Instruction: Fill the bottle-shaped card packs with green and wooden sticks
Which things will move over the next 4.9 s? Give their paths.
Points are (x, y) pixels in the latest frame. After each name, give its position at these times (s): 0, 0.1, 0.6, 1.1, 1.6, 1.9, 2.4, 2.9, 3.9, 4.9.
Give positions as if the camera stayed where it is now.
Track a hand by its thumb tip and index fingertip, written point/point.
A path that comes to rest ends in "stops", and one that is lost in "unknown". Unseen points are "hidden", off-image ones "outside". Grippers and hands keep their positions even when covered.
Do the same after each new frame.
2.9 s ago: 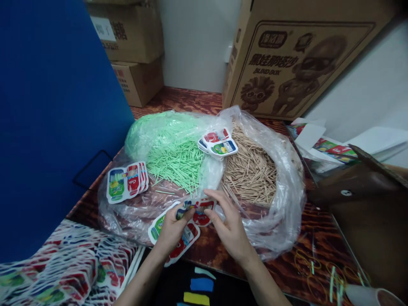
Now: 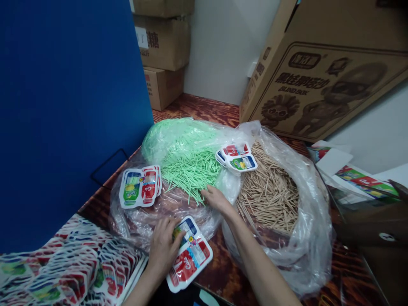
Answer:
bottle-shaped card pack: (188, 253) (188, 253) (188, 253) (188, 253) (188, 253) (188, 253) (188, 253) (188, 253) (190, 257) (193, 244)
bunch of green sticks: hidden hidden hidden hidden hidden hidden hidden (196, 228) hidden (213, 190)
left hand: (182, 230)/(183, 223) (182, 230)/(182, 223) (183, 230)/(183, 222) (182, 230)/(183, 222) (182, 230)/(183, 222) (182, 230)/(183, 222) (182, 231)/(183, 223) (196, 204)/(200, 199) (182, 228)/(178, 234) (183, 217)/(184, 221)
right hand: (203, 191)/(205, 197) (203, 193)/(206, 199) (204, 197)/(203, 197) (217, 200)/(212, 199) (207, 205)/(203, 206) (203, 194)/(201, 196) (200, 192)/(201, 198) (188, 226)/(190, 227) (206, 201)/(203, 201) (208, 192)/(206, 192)

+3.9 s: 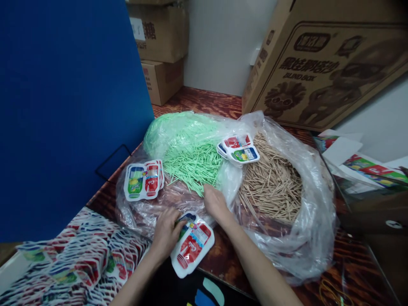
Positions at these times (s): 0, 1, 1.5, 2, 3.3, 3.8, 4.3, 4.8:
bottle-shaped card pack: (192, 244) (193, 232) (193, 234) (194, 235) (189, 232) (188, 230) (194, 232) (207, 220)
bunch of green sticks: hidden (214, 182) (209, 188) (209, 189) (210, 190) (210, 190) (211, 189) (223, 180)
left hand: (184, 218)/(181, 224) (186, 208)/(186, 212) (183, 212)/(183, 210) (185, 213)/(184, 213) (182, 210)/(187, 208) (179, 208)/(184, 206) (185, 210)/(191, 207) (198, 195)/(202, 196)
right hand: (208, 193)/(204, 193) (209, 184)/(208, 184) (205, 188)/(201, 188) (203, 188)/(201, 190) (203, 189)/(200, 191) (203, 189)/(200, 192) (205, 188)/(202, 190) (216, 180)/(212, 181)

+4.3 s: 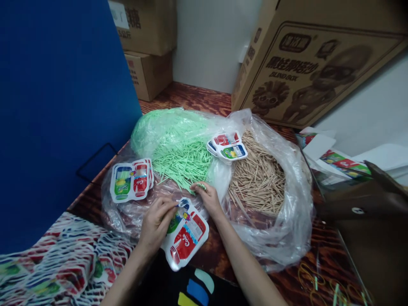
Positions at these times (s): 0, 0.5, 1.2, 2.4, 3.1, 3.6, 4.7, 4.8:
bottle-shaped card pack: (185, 230) (197, 218) (197, 215) (208, 201) (208, 225) (229, 226) (221, 211) (220, 210)
bunch of green sticks: (201, 187) (212, 178) (209, 168) hidden hidden hidden hidden hidden
left hand: (175, 209)/(181, 206) (188, 194)/(192, 194) (188, 192)/(191, 192) (197, 189)/(198, 189) (209, 235)/(202, 232) (224, 219)/(223, 223) (224, 208)/(221, 208) (223, 207)/(220, 207)
right hand: (195, 186)/(192, 188) (206, 178)/(202, 179) (208, 158)/(207, 162) (209, 189)/(203, 183) (219, 210)/(210, 209) (238, 212)/(246, 227) (259, 202)/(254, 199) (257, 201)/(254, 200)

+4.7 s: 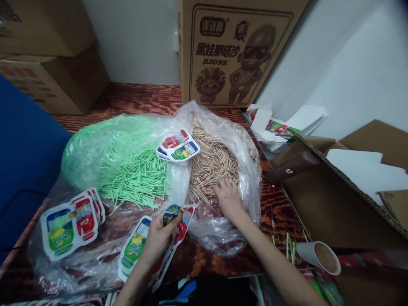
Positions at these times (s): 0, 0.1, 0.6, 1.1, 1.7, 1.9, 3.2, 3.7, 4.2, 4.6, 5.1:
bottle-shaped card pack: (178, 221) (178, 221) (167, 221) (170, 221) (169, 222) (170, 222) (168, 223) (175, 223) (176, 225) (178, 227) (183, 226)
bunch of wooden sticks: hidden hidden (216, 178) (215, 185) (221, 186) (221, 189) (211, 200) (205, 201) stops
left hand: (180, 217)/(180, 217) (179, 217)/(179, 216) (172, 218)/(170, 219) (173, 219)/(172, 219) (173, 220)/(171, 220) (173, 219)/(171, 221) (173, 220)/(171, 221) (178, 218)/(176, 219) (179, 219)/(177, 219) (181, 221)/(179, 223) (186, 221)/(185, 222)
right hand: (219, 192)/(215, 190) (217, 192)/(215, 192) (216, 180)/(213, 183) (212, 179)/(211, 179) (220, 181)/(218, 181) (217, 191)/(216, 189) (209, 199)/(203, 200) (202, 201)/(196, 203) (199, 203)/(193, 205) stops

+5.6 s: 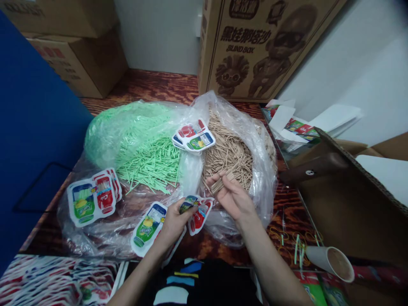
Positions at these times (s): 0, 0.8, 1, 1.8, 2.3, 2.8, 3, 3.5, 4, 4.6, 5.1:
bottle-shaped card pack: (196, 212) (194, 213) (194, 207) (89, 200) stops
bunch of wooden sticks: (221, 183) (206, 197) hidden hidden hidden hidden hidden hidden hidden hidden hidden
bunch of green sticks: hidden hidden hidden hidden hidden (166, 188) (164, 186) (163, 192) (163, 197) (164, 201) (165, 204)
left hand: (197, 207)/(195, 209) (196, 210)/(194, 208) (192, 205)/(191, 204) (81, 200)/(80, 199) (84, 200)/(58, 196) (142, 179)/(146, 175) (153, 169)/(159, 169) (154, 172)/(160, 172) (161, 174)/(168, 176) (145, 178)/(151, 178) (161, 184)/(167, 179)
right hand: (221, 177)/(219, 177) (205, 188)/(204, 191) (204, 191)/(198, 186) (162, 188)/(162, 192) (157, 185)/(155, 186) (160, 182)/(166, 185) (161, 190)/(163, 188) (156, 189)/(160, 192) (154, 197)/(161, 200) (169, 181)/(169, 182) (151, 200)/(157, 199)

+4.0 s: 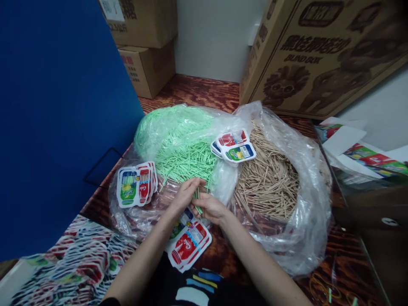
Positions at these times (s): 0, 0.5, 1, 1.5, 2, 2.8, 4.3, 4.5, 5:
bottle-shaped card pack: (187, 239) (187, 239) (187, 239) (187, 239) (186, 236) (183, 232) (198, 226) (211, 229) (218, 225)
bunch of green sticks: (197, 201) (198, 205) (198, 209) (201, 196) (203, 192) (203, 200) (219, 191) (226, 187) (214, 198)
left hand: (199, 178)/(204, 181) (184, 179)/(187, 179) (198, 188)/(203, 184) (175, 209)/(178, 206) (179, 217)/(177, 217) (172, 213)/(175, 214) (190, 206)/(193, 209) (202, 205)/(204, 210) (205, 204)/(209, 204)
right hand: (190, 199)/(193, 203) (201, 186)/(200, 187) (187, 201)/(190, 202) (196, 197)/(193, 197) (198, 194)/(194, 194) (198, 200)/(192, 201) (211, 191)/(207, 191) (226, 181)/(222, 182) (221, 201)/(217, 188)

